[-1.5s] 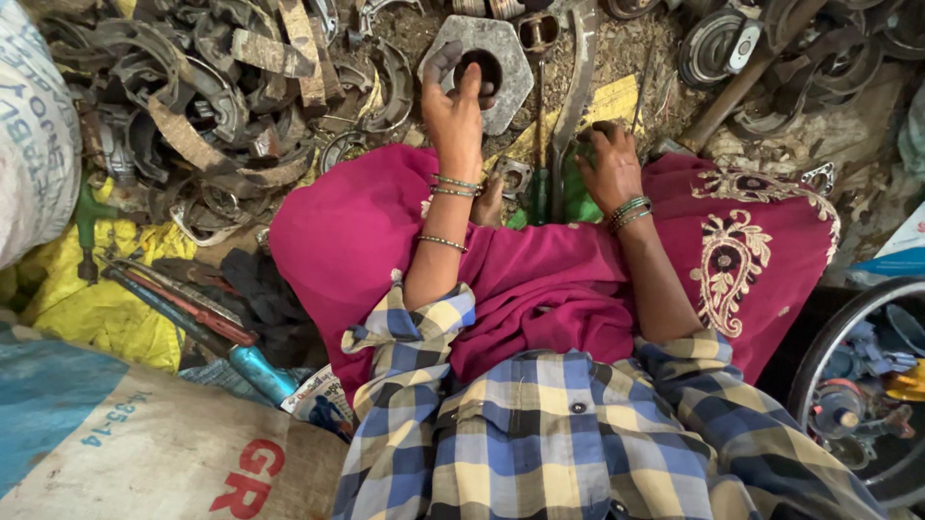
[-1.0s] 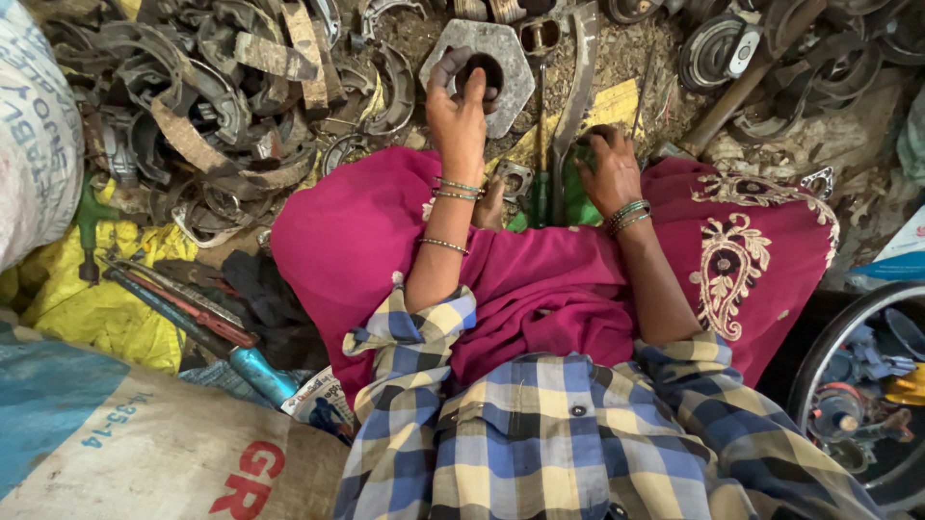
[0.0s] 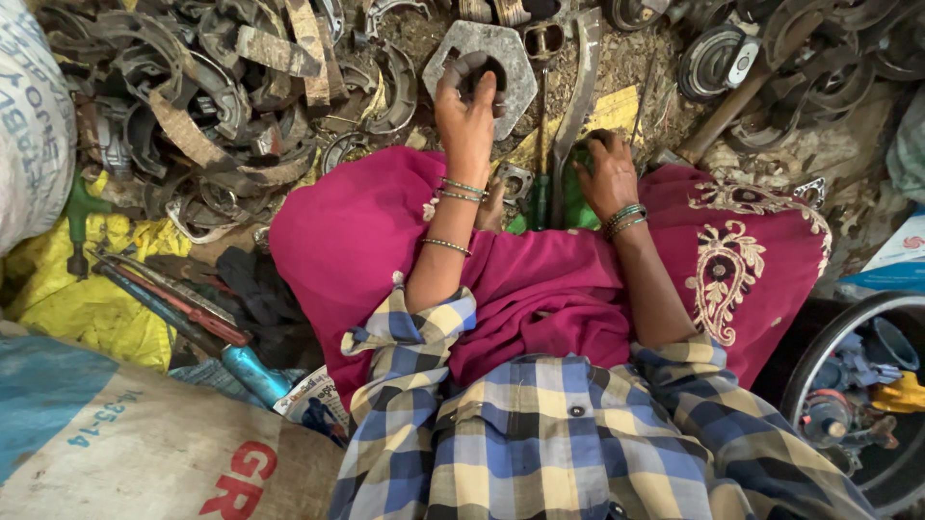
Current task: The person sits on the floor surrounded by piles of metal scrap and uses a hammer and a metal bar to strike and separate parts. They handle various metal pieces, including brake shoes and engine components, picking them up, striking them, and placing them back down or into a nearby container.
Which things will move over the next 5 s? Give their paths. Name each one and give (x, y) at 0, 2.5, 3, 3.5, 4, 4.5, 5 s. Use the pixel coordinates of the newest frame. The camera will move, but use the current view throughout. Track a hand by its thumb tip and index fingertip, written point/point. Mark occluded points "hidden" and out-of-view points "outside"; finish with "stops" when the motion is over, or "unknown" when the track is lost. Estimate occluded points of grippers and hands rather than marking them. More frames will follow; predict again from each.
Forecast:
black metal lever with bracket: hidden hidden hidden hidden (661, 114) (666, 88) (654, 92)
left hand: (493, 72)/(485, 58) (529, 98)/(520, 83) (543, 97)/(534, 81) (546, 85)/(536, 71) (613, 133)/(614, 54) (625, 130)/(619, 102) (619, 130)/(614, 108)

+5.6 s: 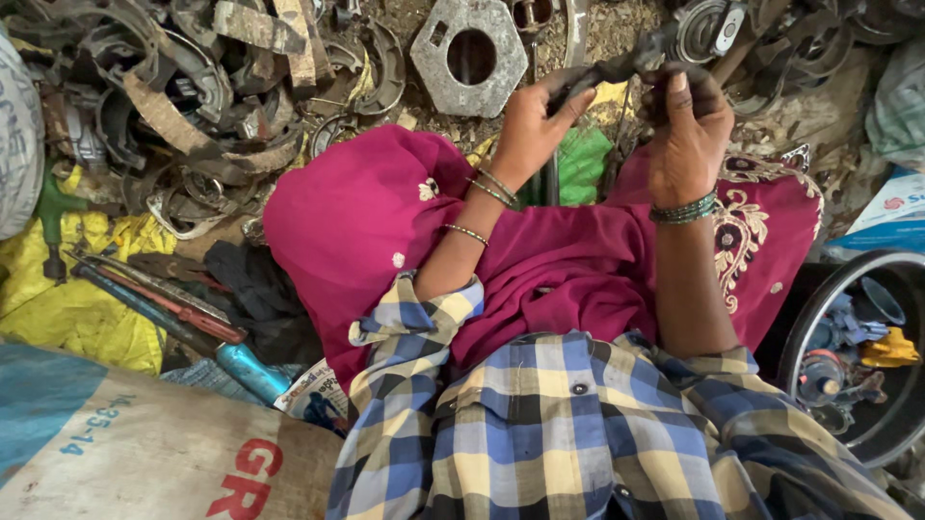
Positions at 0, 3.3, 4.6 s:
dark piston with shiny ring grooves: hidden outside (591, 79)
left hand: (590, 97)/(592, 82) (567, 91)/(564, 75) (600, 111)/(591, 48)
right hand: (681, 78)/(673, 71) outside (625, 73)/(602, 62)

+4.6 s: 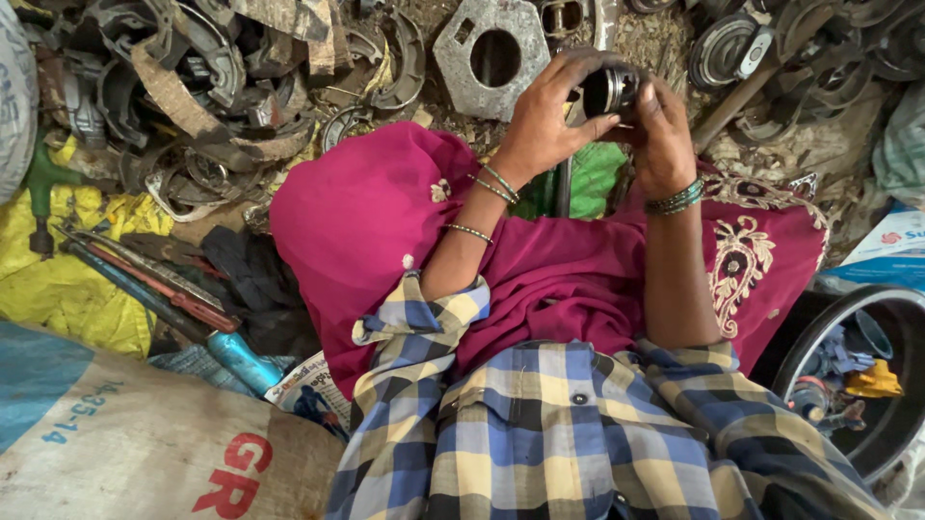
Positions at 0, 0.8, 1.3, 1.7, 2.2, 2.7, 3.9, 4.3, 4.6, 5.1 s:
dark piston with shiny ring grooves: (610, 90) (609, 23) outside stops
brown-stained piston: hidden hidden hidden hidden (626, 73) (617, 87) (568, 14) stops
left hand: (616, 123)/(613, 59) (565, 85)/(548, 50) (568, 96)/(552, 63) (567, 90)/(550, 58) (606, 109)/(581, 41) (618, 113)/(601, 55) (553, 82)/(519, 46) (548, 88)/(519, 51) (549, 91)/(522, 57) (537, 76)/(509, 52)

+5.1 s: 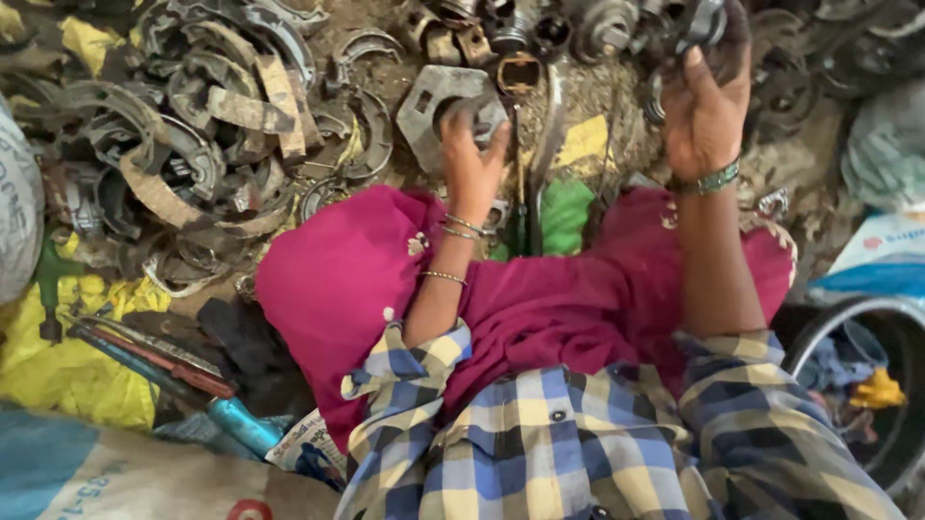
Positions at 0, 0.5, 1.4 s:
blocky black metal part: (705, 32) (741, 114) (633, 203)
left hand: (506, 121)/(477, 101) (473, 115)/(452, 92) (435, 130)/(420, 109)
right hand: (693, 51)/(726, 7) (755, 139)/(719, 109) (652, 210)/(659, 178)

